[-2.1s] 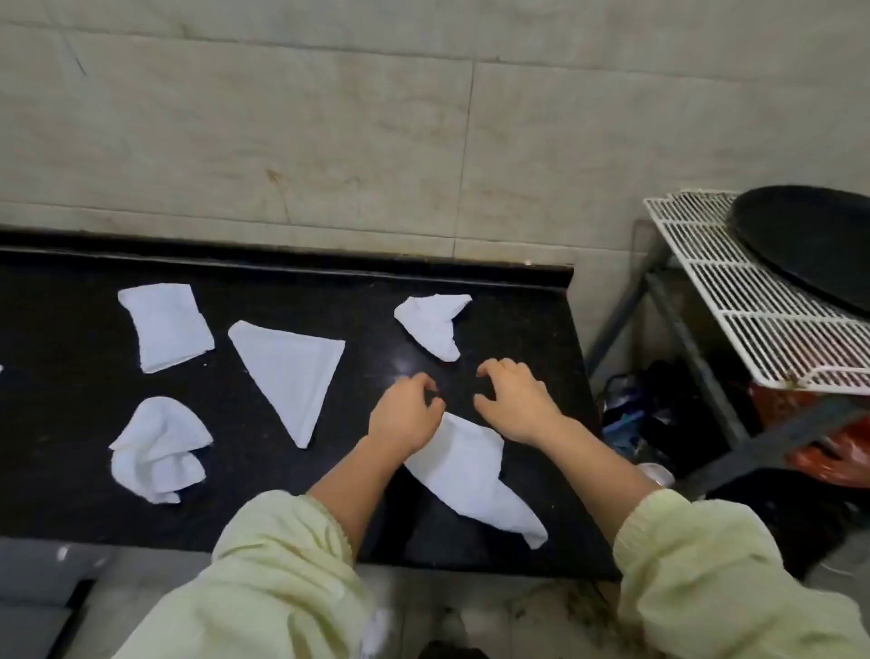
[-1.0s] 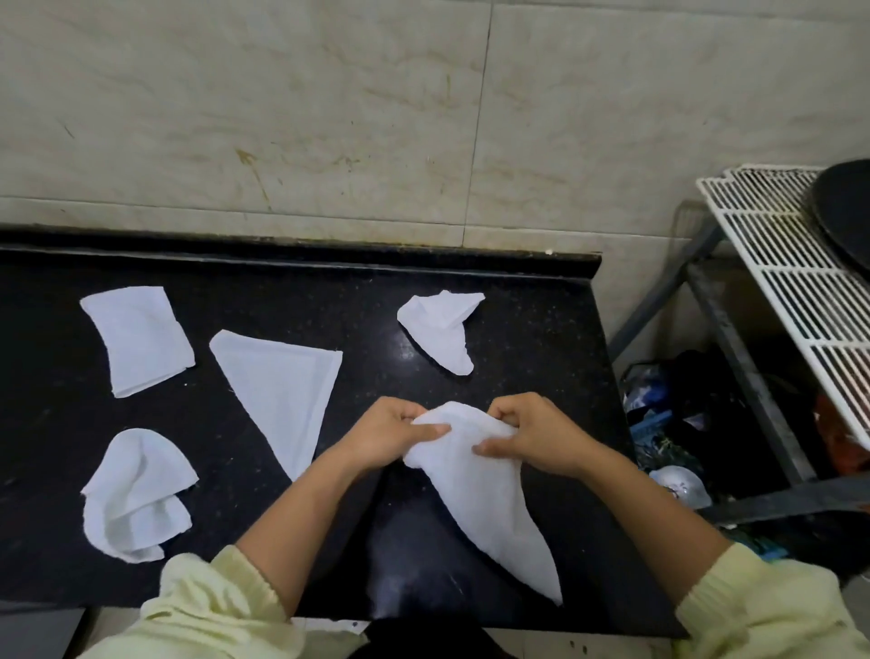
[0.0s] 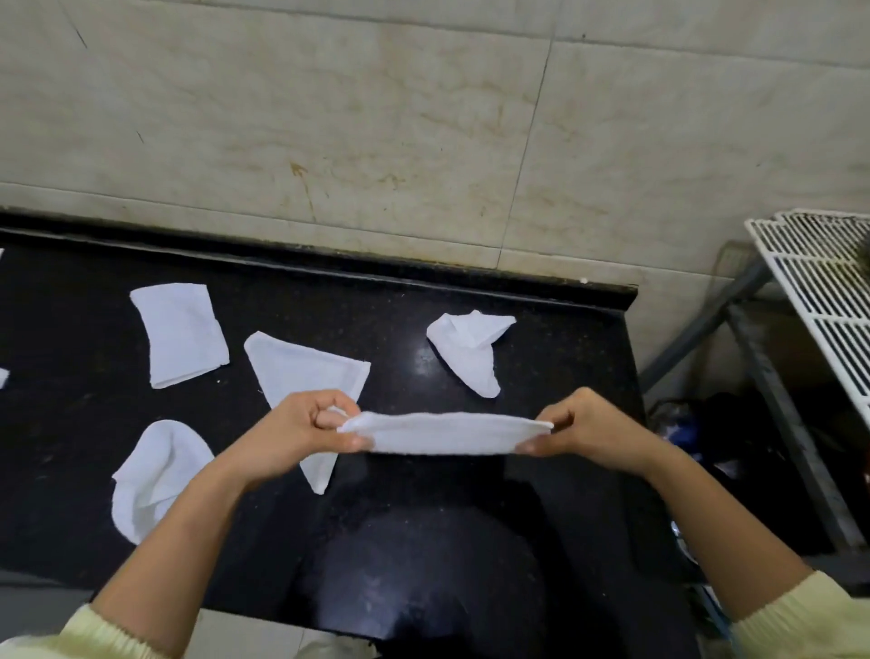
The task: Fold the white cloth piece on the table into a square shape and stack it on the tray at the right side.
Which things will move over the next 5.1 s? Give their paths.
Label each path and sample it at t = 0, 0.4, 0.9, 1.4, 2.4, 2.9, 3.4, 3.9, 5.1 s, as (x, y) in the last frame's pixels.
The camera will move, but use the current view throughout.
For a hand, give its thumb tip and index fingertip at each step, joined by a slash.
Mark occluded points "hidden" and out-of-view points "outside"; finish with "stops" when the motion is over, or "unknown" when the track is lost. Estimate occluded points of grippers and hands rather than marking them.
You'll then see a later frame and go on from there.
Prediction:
white cloth: (444, 433) (440, 495) (437, 477) (438, 473) (434, 477) (433, 477) (385, 478) (384, 469) (384, 464)
left hand: (367, 445)/(358, 431) (372, 525)/(362, 507) (373, 452)/(359, 461) (369, 447)/(344, 456) (393, 509)/(375, 497) (371, 496)/(369, 483) (360, 491)/(368, 474) (345, 491)/(362, 470) (370, 499)/(364, 491)
right hand: (518, 449)/(526, 448) (508, 508)/(539, 522) (502, 451)/(523, 473) (506, 444)/(527, 469) (487, 498)/(516, 498) (499, 464)/(507, 467) (394, 454)/(402, 443) (371, 473)/(371, 467) (403, 452)/(391, 448)

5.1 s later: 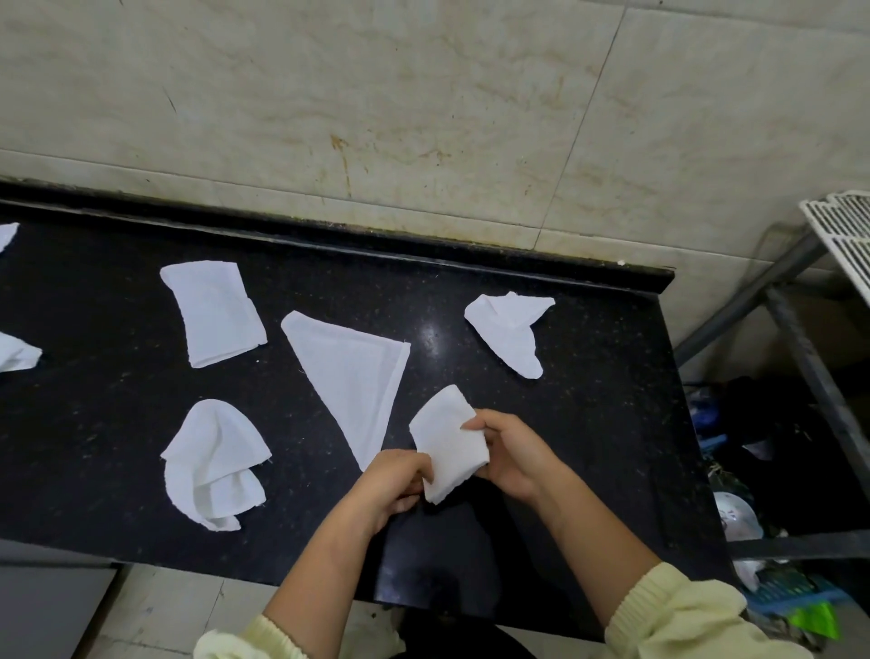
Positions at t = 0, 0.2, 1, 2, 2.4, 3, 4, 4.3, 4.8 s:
white cloth: (449, 442) (456, 432) (547, 402) outside outside outside outside stops
left hand: (432, 476)/(424, 468) (439, 453)/(449, 449) (534, 391)/(561, 369) outside outside outside (564, 313)/(566, 305) (504, 338)/(506, 334) (485, 311)/(481, 293)
right hand: (463, 430)/(448, 426) (475, 419)/(454, 415) (588, 365)/(568, 366) outside outside outside (664, 285)/(680, 289) (579, 332)/(587, 333) (537, 315)/(528, 301)

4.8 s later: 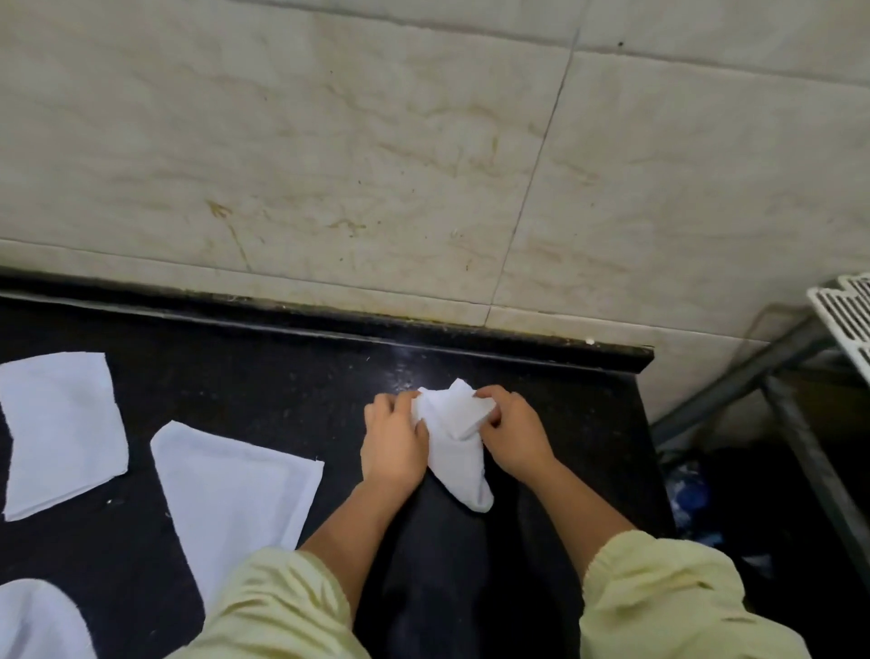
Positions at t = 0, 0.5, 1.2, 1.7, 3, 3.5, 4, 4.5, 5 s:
white cloth: (455, 438) (452, 441) (453, 443) (451, 405) (431, 524) stops
left hand: (418, 417)/(415, 389) (423, 405)/(410, 413) (405, 436)/(383, 453) (351, 354)/(345, 367) (343, 508)/(328, 547) (343, 483)/(333, 515) (348, 530)/(320, 563) (361, 562)/(338, 589) (363, 541)/(346, 560)
right hand: (485, 420)/(474, 398) (481, 404)/(476, 404) (539, 386)/(568, 416) (563, 367)/(555, 363) (508, 484)/(515, 502) (503, 470)/(513, 489) (511, 510)/(534, 522) (501, 537)/(521, 537) (514, 521)/(520, 532)

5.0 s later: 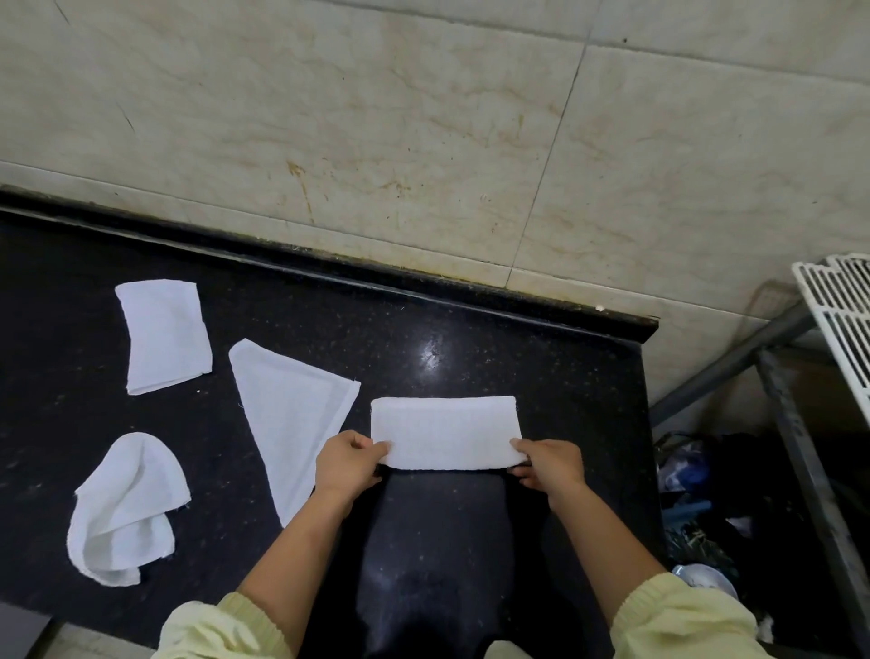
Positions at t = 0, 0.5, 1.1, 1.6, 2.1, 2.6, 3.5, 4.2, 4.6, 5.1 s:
white cloth: (446, 433) (447, 440) (411, 438) (395, 436) (394, 440) (401, 439) (463, 394) outside outside outside
left hand: (388, 441)/(374, 452) (381, 454)/(367, 453) (370, 455)/(369, 442) (370, 456)/(372, 448) (354, 431)/(368, 448) (376, 445)/(358, 447) (438, 391)/(441, 376) outside outside outside
right hand: (513, 444)/(517, 452) (514, 451)/(521, 449) (440, 434)/(446, 407) (394, 440)/(391, 422) (394, 434)/(386, 429) (434, 440)/(440, 436) (489, 391)/(491, 371) outside outside outside

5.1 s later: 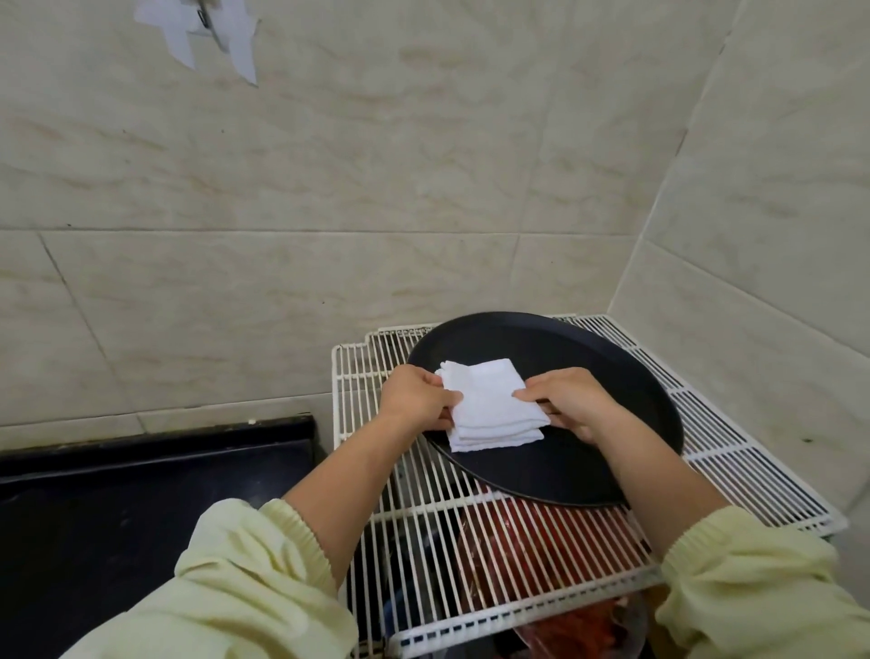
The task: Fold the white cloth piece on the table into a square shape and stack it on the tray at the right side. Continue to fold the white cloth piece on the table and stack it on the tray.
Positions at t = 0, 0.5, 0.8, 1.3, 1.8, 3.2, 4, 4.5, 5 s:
white cloth: (489, 399) (492, 406) (487, 410) (469, 429) hidden hidden hidden hidden hidden
left hand: (458, 398)/(449, 393) (465, 421)/(444, 366) (436, 391)/(412, 351) (102, 493)/(117, 479) outside outside outside outside outside
right hand: (515, 396)/(516, 389) (519, 423)/(527, 405) (495, 381)/(506, 364) (179, 479)/(183, 469) outside outside outside outside outside

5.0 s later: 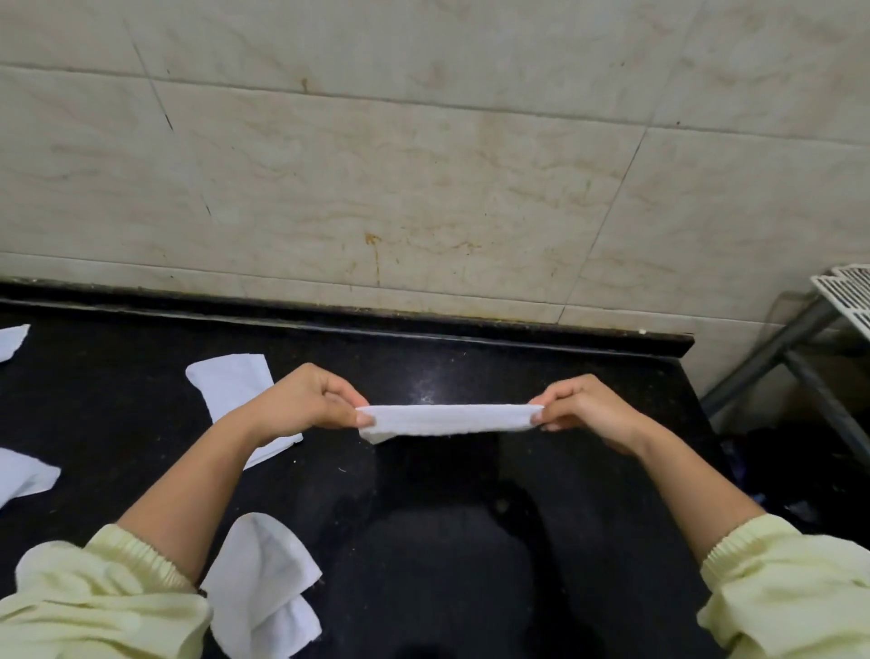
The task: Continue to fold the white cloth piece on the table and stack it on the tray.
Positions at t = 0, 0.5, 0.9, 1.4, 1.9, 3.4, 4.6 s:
white cloth: (446, 420) (442, 473) (439, 466) (439, 461) (438, 456) (439, 460) (401, 460)
left hand: (370, 422)/(369, 418) (375, 481)/(374, 481) (372, 442)/(376, 444) (372, 432)/(371, 430) (387, 459)/(370, 453) (373, 478)/(367, 445) (373, 474)/(373, 453)
right hand: (536, 420)/(532, 418) (514, 468)/(518, 472) (499, 437)/(506, 449) (497, 424)/(505, 440) (494, 449)/(505, 458) (492, 448)/(505, 450) (380, 458)/(387, 449)

